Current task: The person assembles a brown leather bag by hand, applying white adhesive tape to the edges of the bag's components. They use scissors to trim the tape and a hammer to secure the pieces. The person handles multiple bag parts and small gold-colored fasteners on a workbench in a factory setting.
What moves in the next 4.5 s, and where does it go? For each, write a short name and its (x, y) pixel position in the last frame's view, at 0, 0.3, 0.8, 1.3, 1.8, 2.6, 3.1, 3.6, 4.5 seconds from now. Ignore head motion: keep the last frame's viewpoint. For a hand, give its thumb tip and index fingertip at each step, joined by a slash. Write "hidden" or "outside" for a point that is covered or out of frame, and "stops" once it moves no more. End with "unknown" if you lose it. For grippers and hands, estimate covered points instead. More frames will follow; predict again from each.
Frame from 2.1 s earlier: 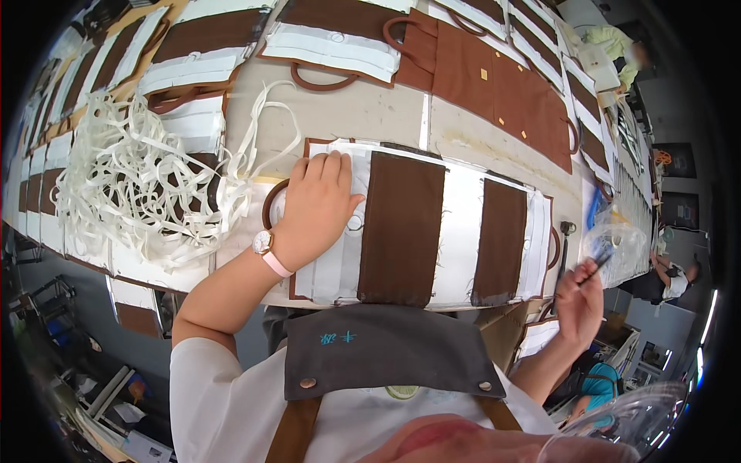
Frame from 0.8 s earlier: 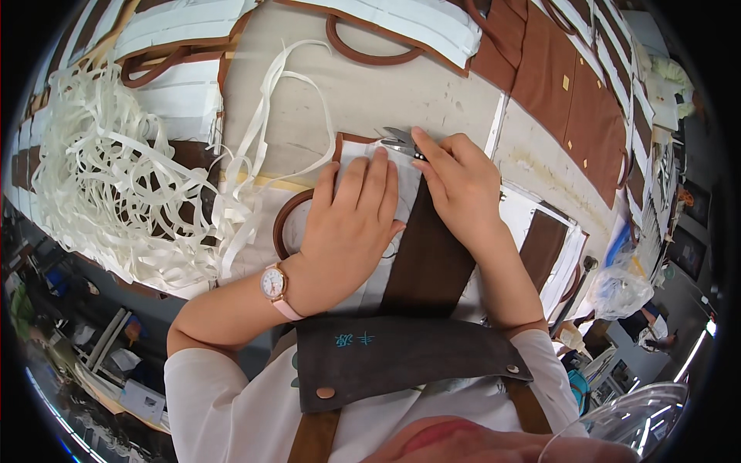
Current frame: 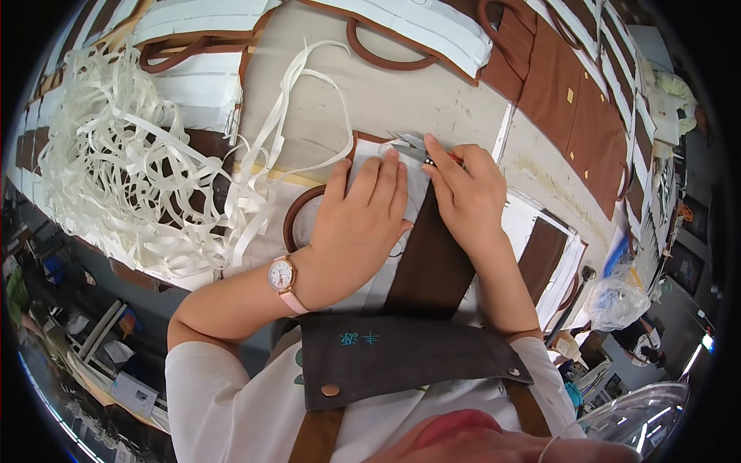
small thread snips: (421, 152) (420, 150) (423, 150) (474, 114) (420, 148) (450, 114) (420, 150) (579, 241) hidden
narrow white tape strip: (521, 208) (521, 208) (521, 208) (521, 208) (521, 208) (521, 208) (521, 208) (521, 208) (473, 178)
right hand: (425, 169)/(427, 140) (426, 163)/(428, 135) (423, 168)/(426, 140) (455, 146)/(460, 119) (424, 164)/(422, 137) (444, 146)/(445, 121) (428, 164)/(430, 140) (567, 258)/(580, 243) (469, 185)/(471, 161)

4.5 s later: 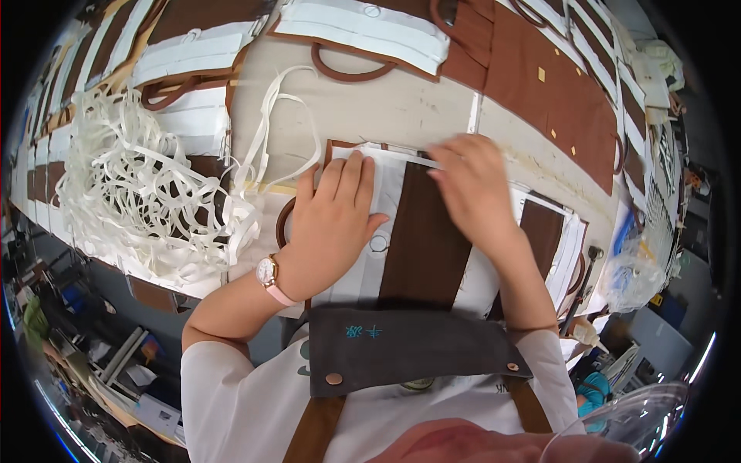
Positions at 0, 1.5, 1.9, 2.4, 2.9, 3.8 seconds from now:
narrow white tape strip: (441, 166) (461, 169) (457, 171) (456, 168) (452, 169) (451, 167)
left hand: (376, 220)/(369, 162) (377, 216)/(365, 154) (369, 211)/(361, 155) (367, 208)/(357, 158) (363, 207)/(357, 157) (334, 177)/(351, 143)
right hand: (446, 176)/(442, 152) (381, 156)/(376, 143) (386, 163)/(374, 149) (371, 164)/(367, 148) (369, 162)/(369, 150) (377, 173)/(367, 155)

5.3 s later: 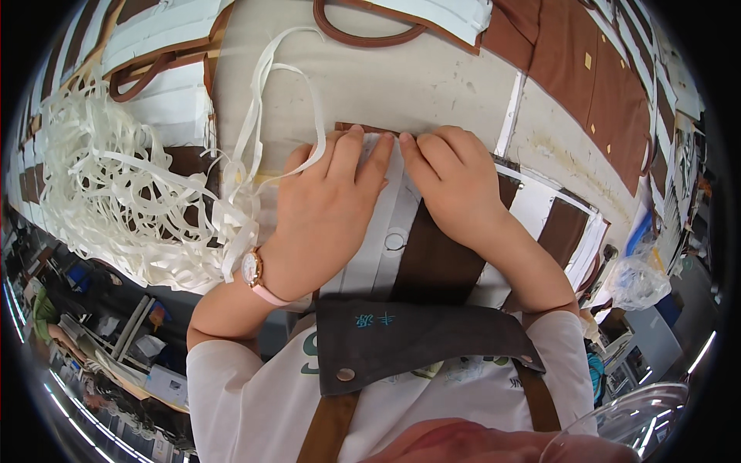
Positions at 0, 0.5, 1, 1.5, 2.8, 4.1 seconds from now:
narrow white tape strip: (504, 171) (496, 168) (523, 177) (509, 174) (525, 175) (522, 176)
left hand: (370, 184)/(387, 138) (362, 180)/(371, 137) (389, 195)/(414, 153) (387, 194)/(408, 149) (387, 200)/(413, 156) (416, 197)/(433, 156)
right hand: (419, 166)/(408, 143) (405, 178)/(405, 154) (437, 146)/(439, 143) (421, 154)/(423, 146) (446, 151)/(451, 144) (454, 156)/(456, 152)

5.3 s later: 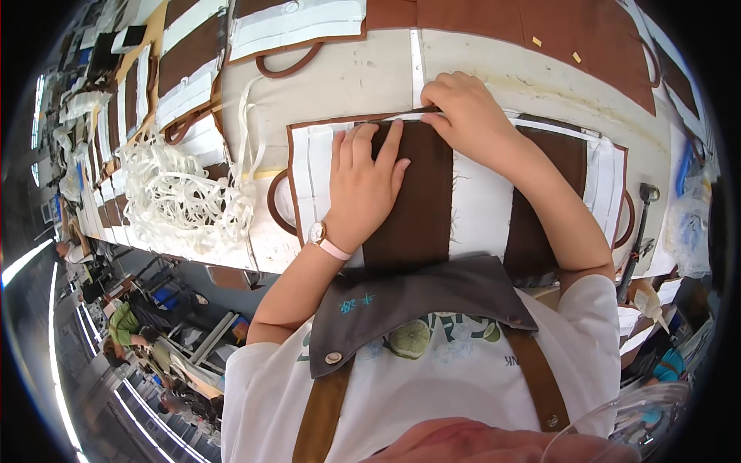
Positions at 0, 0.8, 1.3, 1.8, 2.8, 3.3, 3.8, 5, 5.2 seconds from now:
narrow white tape strip: (440, 115) (505, 123) (493, 120) (441, 120) (510, 120) (501, 121) (438, 118) (474, 122) (472, 120)
left hand: (403, 162)/(400, 125) (403, 159)/(400, 123) (368, 151)/(360, 121) (427, 169)/(428, 127) (363, 147)/(349, 116) (342, 118)/(331, 114) (334, 119)/(323, 120) (470, 171)/(456, 117) (469, 167)/(449, 116)
right hand: (428, 112)/(428, 107) (435, 135)/(425, 121) (429, 138)/(418, 123) (444, 120)/(442, 117) (453, 139)/(439, 121) (438, 129)/(430, 123) (458, 114)/(450, 114) (501, 149)/(487, 120) (500, 148)/(488, 122)

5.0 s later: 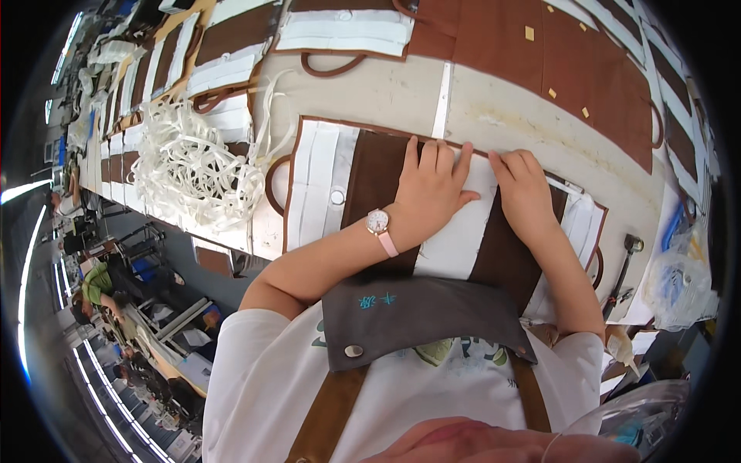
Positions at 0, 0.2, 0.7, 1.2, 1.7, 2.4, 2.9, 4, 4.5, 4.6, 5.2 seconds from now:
narrow white tape strip: (482, 154) (481, 152) (501, 160) (510, 164) (510, 165) (506, 162) (514, 163) (518, 167) (519, 167) (519, 167) (513, 166)
left hand: (471, 197)/(468, 146) (470, 194)/(461, 144) (490, 188)/(499, 156) (491, 187)/(502, 166) (496, 194)/(513, 175) (497, 197)/(514, 173) (491, 191)/(509, 169) (489, 192)/(503, 168) stops
right hand: (502, 182)/(494, 154) (501, 181)/(495, 156) (503, 187)/(501, 164) (534, 188)/(535, 172) (528, 181)/(529, 168) (528, 179)/(529, 166) (540, 180)/(544, 178) (534, 183)/(541, 182) (541, 183)/(550, 184) (541, 182)/(549, 182) (532, 190)/(527, 174)

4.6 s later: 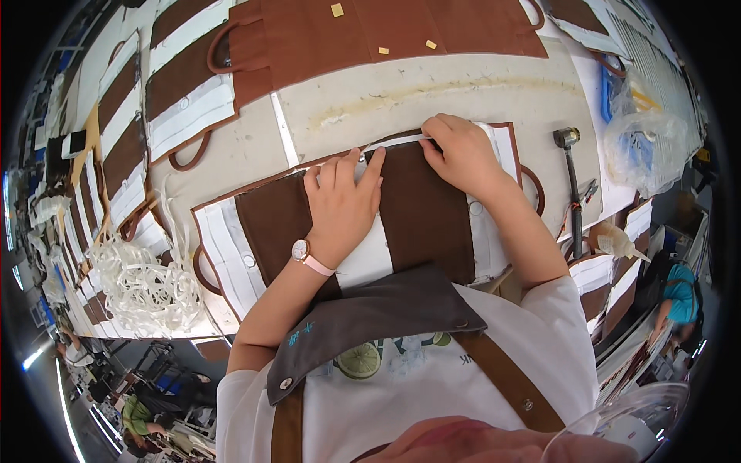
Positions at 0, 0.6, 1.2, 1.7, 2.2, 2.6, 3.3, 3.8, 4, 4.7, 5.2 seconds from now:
narrow white tape strip: (394, 141) (387, 144) (393, 141) (382, 143) (383, 146) (388, 145) (410, 141) (415, 140) (429, 136) (437, 138) (446, 139)
left hand: (374, 181)/(381, 151) (373, 178)/(381, 149) (382, 180)/(389, 149) (383, 180)/(390, 147) (371, 178)/(373, 149) (385, 179)/(391, 151) (405, 182)/(407, 144) (394, 181)/(401, 148) (409, 187)/(419, 153) (426, 181)/(436, 142) (419, 181)/(422, 144)
right hand: (426, 141)/(432, 136) (420, 154)/(405, 143) (429, 147)/(424, 139) (397, 142)/(391, 134) (412, 162)/(406, 156) (415, 151)/(411, 143) (429, 148)/(423, 144) (434, 161)/(410, 140) (446, 143)/(436, 130) (456, 150)/(449, 139) (457, 157)/(442, 141)

